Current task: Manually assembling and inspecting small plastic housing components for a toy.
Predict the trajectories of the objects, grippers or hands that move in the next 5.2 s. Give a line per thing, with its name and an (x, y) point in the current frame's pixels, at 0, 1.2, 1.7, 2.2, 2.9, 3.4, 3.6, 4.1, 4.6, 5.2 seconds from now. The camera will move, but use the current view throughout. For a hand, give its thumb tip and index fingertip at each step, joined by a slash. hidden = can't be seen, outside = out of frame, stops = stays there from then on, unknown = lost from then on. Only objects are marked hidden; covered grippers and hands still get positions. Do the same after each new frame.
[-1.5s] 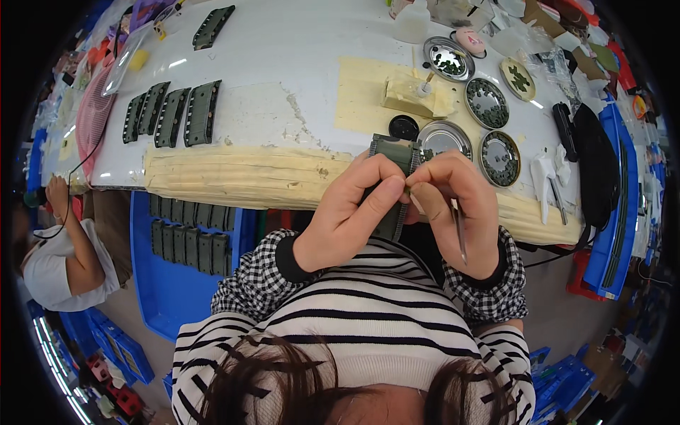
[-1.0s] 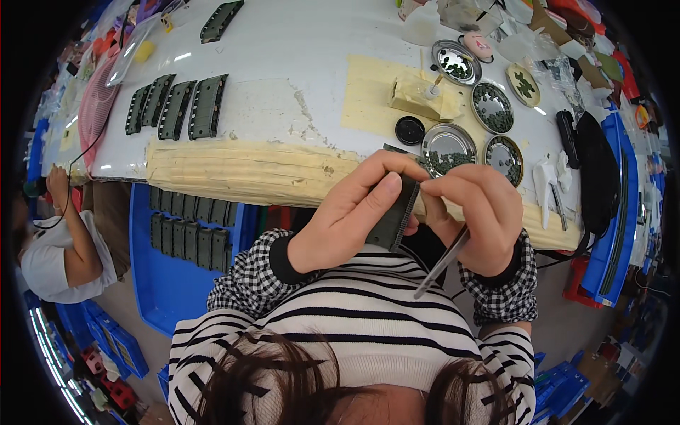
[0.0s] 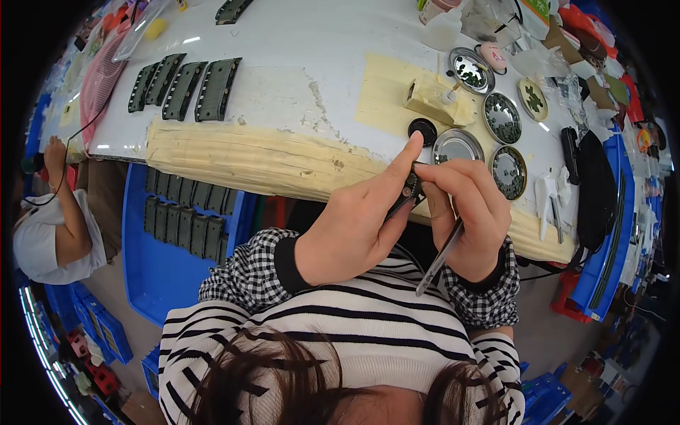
green toy tank chassis: (405, 193) (376, 189) (375, 191) (377, 150) (383, 170) (375, 158) (332, 131) (252, 86) (244, 90) (244, 90)
green toy tank chassis: (234, 8) (234, 8) (234, 8) (234, 8) (234, 8) (234, 8) (234, 8) (234, 8) (234, 2) (258, 65)
metal tweezers: (440, 257) (526, 174) (528, 173) (521, 180) (512, 191) (521, 146) (479, 126) (523, 199) (537, 222) (508, 182)
thin glue applicator needle: (456, 87) (451, 129) (448, 132) (444, 133) (437, 134) (475, 92) (459, 91) stops
left hand: (402, 207)/(418, 133) (373, 150)/(410, 139) (369, 149)/(409, 139) (383, 163)/(391, 112) (398, 184)/(416, 128) (389, 170)/(393, 125) (309, 102)/(335, 100) (265, 88)/(238, 68) outside (269, 62)/(270, 46)
right hand: (423, 183)/(427, 164) (472, 125)/(457, 114) (472, 124)/(459, 113) (503, 99)/(500, 96) (454, 125)/(448, 118) (495, 90)/(493, 86) (468, 94)/(472, 79) (501, 144)/(501, 122) (577, 235)/(508, 182) (477, 167)/(478, 162)

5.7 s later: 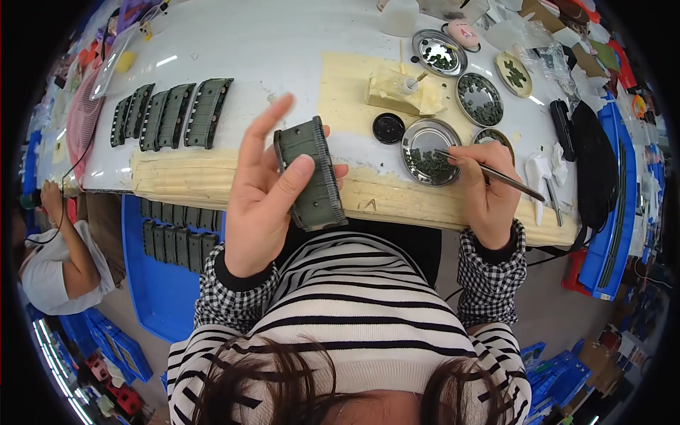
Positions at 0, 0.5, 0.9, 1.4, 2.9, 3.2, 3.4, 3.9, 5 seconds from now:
green toy tank chassis: (310, 174) (356, 186) (347, 178) (344, 174) (308, 165) (308, 163) (313, 162) hidden (312, 172)
metal tweezers: (490, 173) (423, 253) (447, 185) (437, 188) (456, 144) (483, 189) (445, 203) (445, 198) (429, 238)
left hand: (308, 155)/(317, 126) (362, 174)/(373, 181) (348, 165)/(361, 168) (345, 166)/(358, 165) (302, 153)/(309, 123) (297, 151)/(307, 125) (301, 151)/(312, 124) unknown
right hand: (451, 160)/(455, 153) (394, 224)/(383, 193) (426, 172)/(391, 163) (426, 177)/(387, 165) (419, 128)/(412, 123) (454, 161)/(426, 154) (421, 186)/(392, 174) (408, 182)/(385, 174) (386, 222)/(376, 198)

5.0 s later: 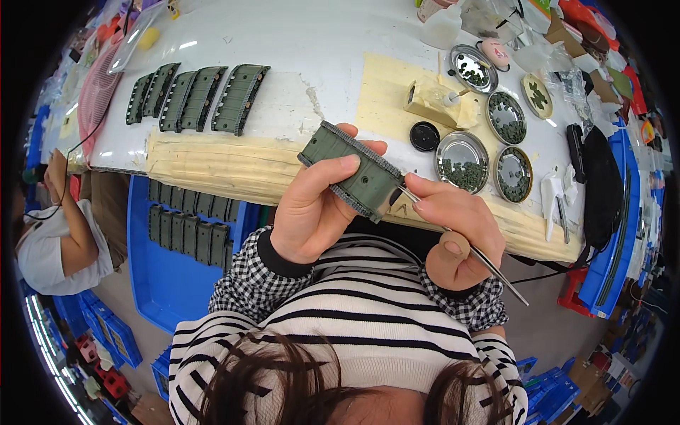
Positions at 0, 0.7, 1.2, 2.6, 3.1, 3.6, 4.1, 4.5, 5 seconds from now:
green toy tank chassis: (352, 171) (360, 173) (357, 171) (406, 198) (406, 202) (403, 198) (379, 163) (371, 148) (380, 144)
metal tweezers: (464, 244) (466, 251) (466, 251) (497, 204) (457, 259) (493, 235) (485, 158) (510, 201) (474, 227)
left hand: (343, 161)/(350, 128) (350, 162)/(350, 130) (350, 161)/(352, 129) (407, 174)/(411, 193) (400, 162)/(411, 187) (390, 168)/(412, 174) (368, 166)/(371, 107) (357, 149)/(359, 97) (364, 144)/(364, 95)
right hand: (423, 227)/(420, 203) (447, 232)/(430, 199) (449, 236)/(426, 204) (459, 193)/(440, 188) (414, 241)/(419, 206) (450, 207)/(447, 188) (453, 140)/(444, 139) (465, 172)/(454, 165) (429, 204)/(420, 189)

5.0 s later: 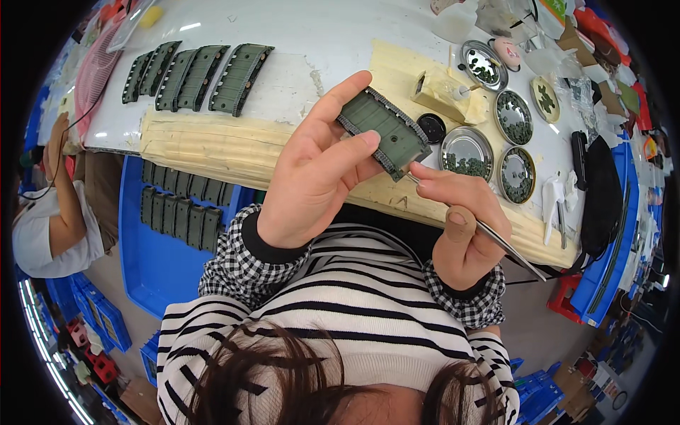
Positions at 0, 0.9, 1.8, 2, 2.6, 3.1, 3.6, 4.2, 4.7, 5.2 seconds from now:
green toy tank chassis: (385, 133) (384, 135) (374, 89) (369, 78) (409, 140) (440, 255) (360, 183) (359, 175) (373, 167) (397, 183)
metal tweezers: (478, 225) (468, 240) (508, 231) (506, 235) (489, 177) (481, 241) (557, 212) hidden hidden (464, 228)
left hand: (369, 131)/(371, 81) (371, 137)/(368, 79) (316, 59)/(359, 54) (318, 53)/(359, 59) (343, 89)/(390, 80) (379, 219)/(420, 119) (318, 142)/(414, 135) (358, 153)/(372, 140) (379, 173)/(377, 133) (395, 202)/(394, 166)
right hand: (433, 199)/(424, 182) (410, 216)/(418, 191) (529, 256)/(473, 195) (520, 256)/(468, 196) (432, 180)/(469, 133) (425, 252)/(435, 218) (558, 159)/(551, 132) (509, 115)/(511, 111) (519, 134)/(524, 124) (454, 182)/(452, 161)

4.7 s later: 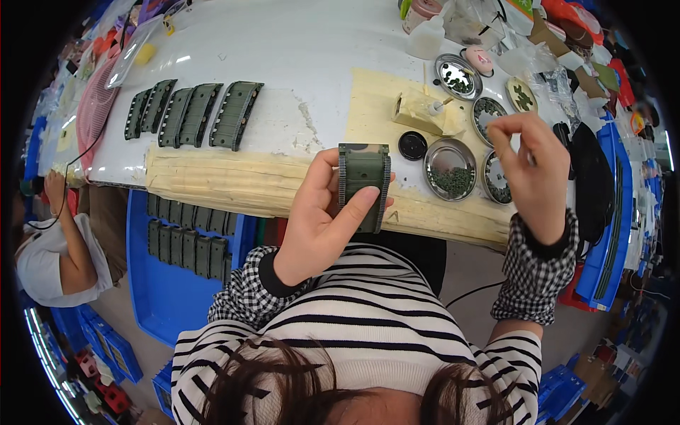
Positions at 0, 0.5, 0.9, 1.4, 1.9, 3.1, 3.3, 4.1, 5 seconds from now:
green toy tank chassis: (363, 187) (386, 199) (388, 201) (389, 202) (373, 193) (386, 210) (376, 196) (387, 204) (379, 186)
metal tweezers: hidden (452, 233) (446, 240) (437, 248) hidden (427, 250) (435, 258) (440, 245) (508, 181)
left hand: (369, 192)/(364, 155) (387, 217)/(383, 184) (393, 217)/(388, 183) (394, 219)/(390, 183) (377, 204)/(374, 170) (387, 196)/(401, 206) (390, 198)/(397, 206) (384, 215)/(397, 149) (380, 193)/(382, 143)
right hand: (497, 138)/(500, 127) (438, 191)/(433, 173) (432, 192)/(432, 173) (436, 204)/(429, 175) (507, 178)/(512, 173) (407, 204)/(410, 190) (413, 207)/(411, 193) (419, 196)/(420, 173) (467, 144)/(472, 124)

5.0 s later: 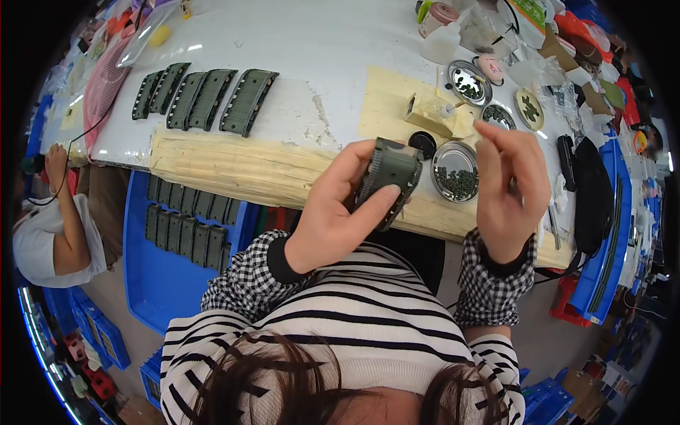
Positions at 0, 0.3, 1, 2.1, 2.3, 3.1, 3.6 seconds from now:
green toy tank chassis: (389, 182) (374, 194) hidden (376, 184) (377, 191) (388, 175) (357, 167)
metal tweezers: (513, 185) (489, 128) (504, 191) (520, 193) (488, 189) (499, 128) (503, 142)
thin glue applicator needle: (458, 105) (457, 105) (446, 160) (464, 147) (428, 163) (463, 104) (453, 100)
left hand: (390, 188)/(394, 140) (364, 157)/(395, 143) unknown
right hand: (476, 147)/(483, 129) (467, 111)/(470, 101) (471, 150)/(460, 143) (476, 135)/(477, 130) (439, 148)/(440, 144) (477, 105)/(481, 97) (482, 117)/(484, 94)

